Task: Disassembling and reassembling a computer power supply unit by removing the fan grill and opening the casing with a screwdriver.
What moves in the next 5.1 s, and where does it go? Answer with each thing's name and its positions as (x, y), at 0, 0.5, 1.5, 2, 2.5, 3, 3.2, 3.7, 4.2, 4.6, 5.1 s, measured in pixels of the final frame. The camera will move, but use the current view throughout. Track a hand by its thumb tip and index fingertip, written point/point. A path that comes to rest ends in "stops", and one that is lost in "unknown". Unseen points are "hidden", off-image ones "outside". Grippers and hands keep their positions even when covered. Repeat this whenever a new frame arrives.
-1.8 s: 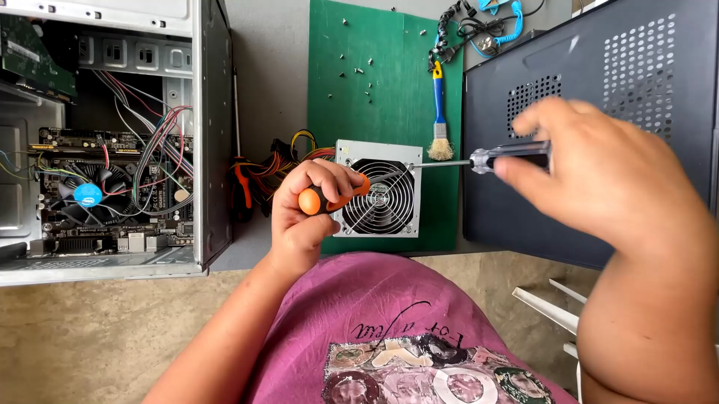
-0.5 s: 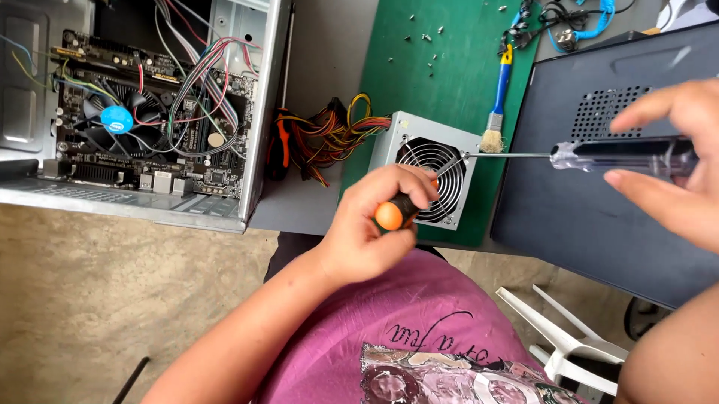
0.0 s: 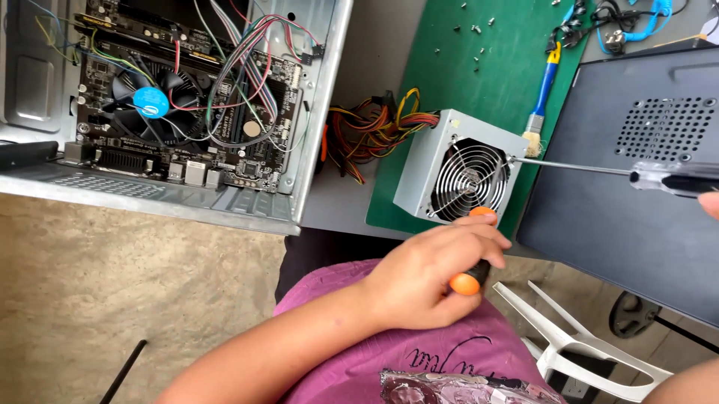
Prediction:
orange and black screwdriver: (483, 222) (482, 229) (468, 236) (533, 211) (686, 174) (586, 197) (582, 199) (573, 199) (576, 202) (574, 208) (566, 195)
clear-handled screwdriver: (656, 181) (655, 182) hidden hidden (692, 165) (690, 166) (693, 173) (653, 174) (653, 181) (645, 176) (618, 179)
left hand: (475, 277)/(499, 265) (505, 290)/(502, 291) (484, 293)/(483, 302) (567, 242)/(570, 211) outside/(693, 161) (603, 208)/(594, 193) (597, 212)/(577, 199) (585, 212)/(564, 199) (589, 217)/(577, 203) (583, 235)/(569, 222) (588, 246)/(568, 229)

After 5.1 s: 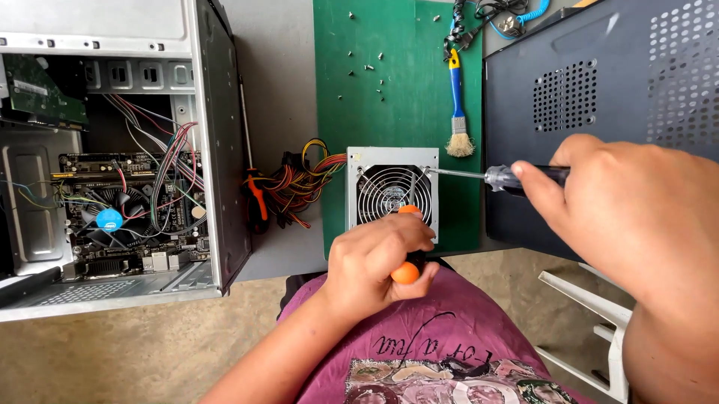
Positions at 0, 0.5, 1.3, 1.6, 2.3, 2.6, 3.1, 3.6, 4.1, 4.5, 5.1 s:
orange and black screwdriver: (409, 219) (395, 203) (390, 205) (390, 209) (398, 218) (402, 219) (404, 223) (406, 227) (407, 233) stops
clear-handled screwdriver: (497, 177) (499, 176) (499, 177) (488, 175) (489, 169) (494, 163) (488, 162) (493, 170) (489, 173) (487, 181) (491, 179)
left hand: (437, 261)/(422, 249) (433, 265)/(418, 246) (432, 269)/(419, 249) (430, 277)/(417, 255) (426, 284)/(414, 261) (427, 284)/(415, 264) stops
right hand: (527, 179)/(566, 174) (534, 180)/(580, 189) (554, 214)/(545, 166) (522, 199)/(563, 183) (520, 170)/(557, 166) (541, 180)/(536, 155) (522, 180)/(531, 134) (530, 194)/(523, 137) (515, 183)/(524, 168) (524, 199)/(511, 154) (519, 190)/(508, 147)

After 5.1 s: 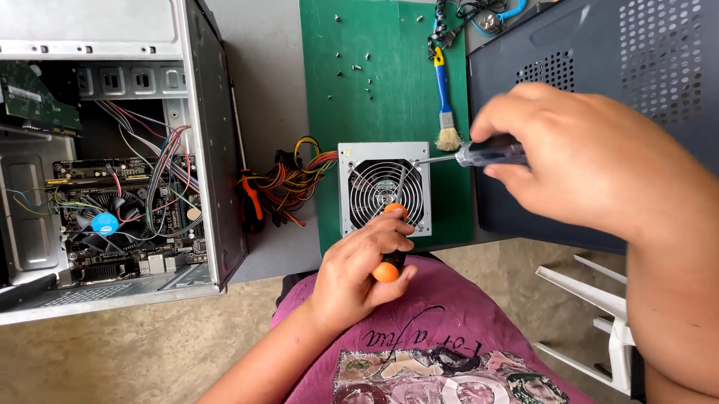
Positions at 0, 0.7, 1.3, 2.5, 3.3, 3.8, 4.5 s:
orange and black screwdriver: (394, 213) (373, 172) (361, 127) (319, 88) stops
clear-handled screwdriver: (470, 155) (634, 173) (603, 201) outside stops
round wire fan grill: (385, 194) (385, 194) (385, 194) (385, 194) (429, 212) (432, 216) (425, 158)
grey metal power supply cover: (384, 190) (384, 190) (384, 190) (384, 190) (426, 202) (424, 208) (407, 105)
left hand: (416, 269)/(406, 251) (416, 172)/(402, 158) (396, 146)/(384, 124) (392, 250)/(431, 157) (423, 281)/(503, 150) (415, 282)/(489, 166) (419, 180)/(461, 110)
right hand: (501, 172)/(489, 131) (588, 161)/(590, 159) (452, 197)/(455, 178) (430, 164)/(429, 149) (472, 166)/(460, 161) (506, 166)/(467, 170) (465, 79)/(448, 99)

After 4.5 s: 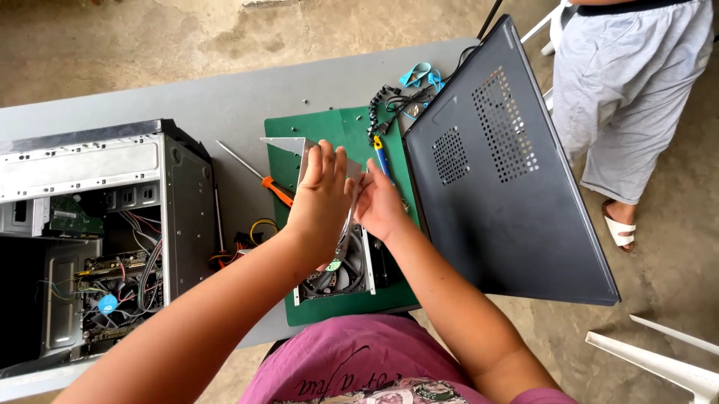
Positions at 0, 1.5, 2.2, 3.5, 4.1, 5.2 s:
round wire fan grill: (346, 224) (301, 232) (242, 378) (263, 381) (326, 230) (258, 370)
grey metal power supply cover: (324, 185) (351, 208) (358, 221) (380, 210) (450, 201) (330, 251)
left hand: (325, 244)/(350, 185) (326, 281)/(278, 189) (261, 279)/(293, 277) (249, 300)/(266, 318) (336, 186)/(333, 202) (292, 294)/(281, 319)
right hand: (370, 160)/(359, 177) (366, 208)/(352, 216) (402, 202)/(389, 210) (423, 205)/(410, 212) (496, 217)/(473, 221) (358, 255)/(357, 265)

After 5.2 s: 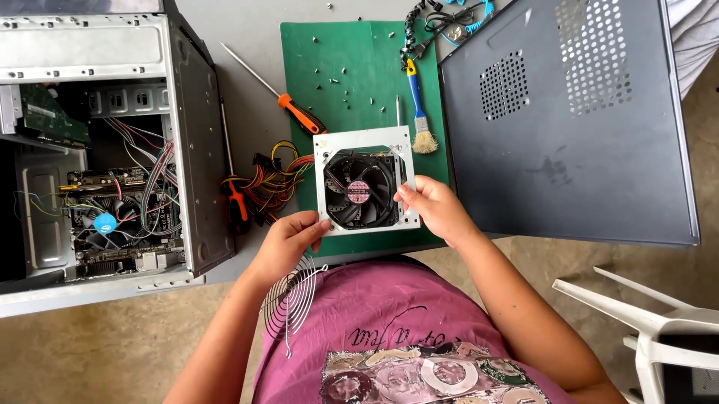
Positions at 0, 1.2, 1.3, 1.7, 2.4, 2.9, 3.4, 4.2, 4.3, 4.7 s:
round wire fan grill: (289, 296) (293, 291) (294, 291) (293, 286) (287, 243) (322, 217) (291, 166) (294, 154) (295, 152) (287, 157)
grey metal power supply cover: (366, 181) (359, 190) (358, 192) (356, 192) (357, 191) (362, 175) (358, 157) (359, 146) stops
left hand: (328, 222)/(317, 247) (329, 232)/(315, 245) (328, 232)/(315, 246) (324, 233)/(301, 249) (319, 175)/(307, 182) (336, 152)/(324, 132) (313, 118)/(316, 120) (310, 118)/(328, 129) (308, 118)/(328, 130) (306, 124)/(322, 136)
right hand: (400, 186)/(396, 197) (393, 206)/(407, 184) (393, 206)/(406, 183) (388, 206)/(404, 180) (402, 175)/(411, 159) (383, 153)/(396, 133) (374, 163)/(389, 136) (374, 151)/(381, 126) (373, 149)/(381, 125) (376, 149)/(384, 130)

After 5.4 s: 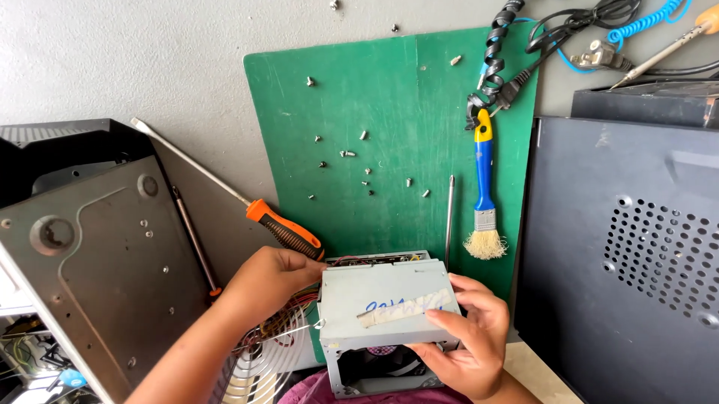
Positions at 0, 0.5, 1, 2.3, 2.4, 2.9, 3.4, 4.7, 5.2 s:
round wire fan grill: (267, 346) (272, 343) (263, 303) (290, 342) (269, 351) (233, 220) (216, 178) stops
grey metal power supply cover: (388, 323) (395, 369) outside outside outside outside outside outside outside
black power supply fan: (382, 357) (382, 357) (382, 357) (382, 357) (382, 357) (382, 357) (382, 357) (382, 369) (393, 339)
left hand: (324, 271)/(330, 277) (332, 272)/(330, 268) (342, 264)/(347, 266) (349, 287)/(326, 292) (334, 287)/(318, 293) (193, 220)/(179, 222) (314, 303)/(305, 311) (404, 334)/(369, 326) (404, 303)/(370, 306)
right hand: (415, 341)/(434, 314) (419, 402)/(450, 390) outside outside outside outside outside outside outside

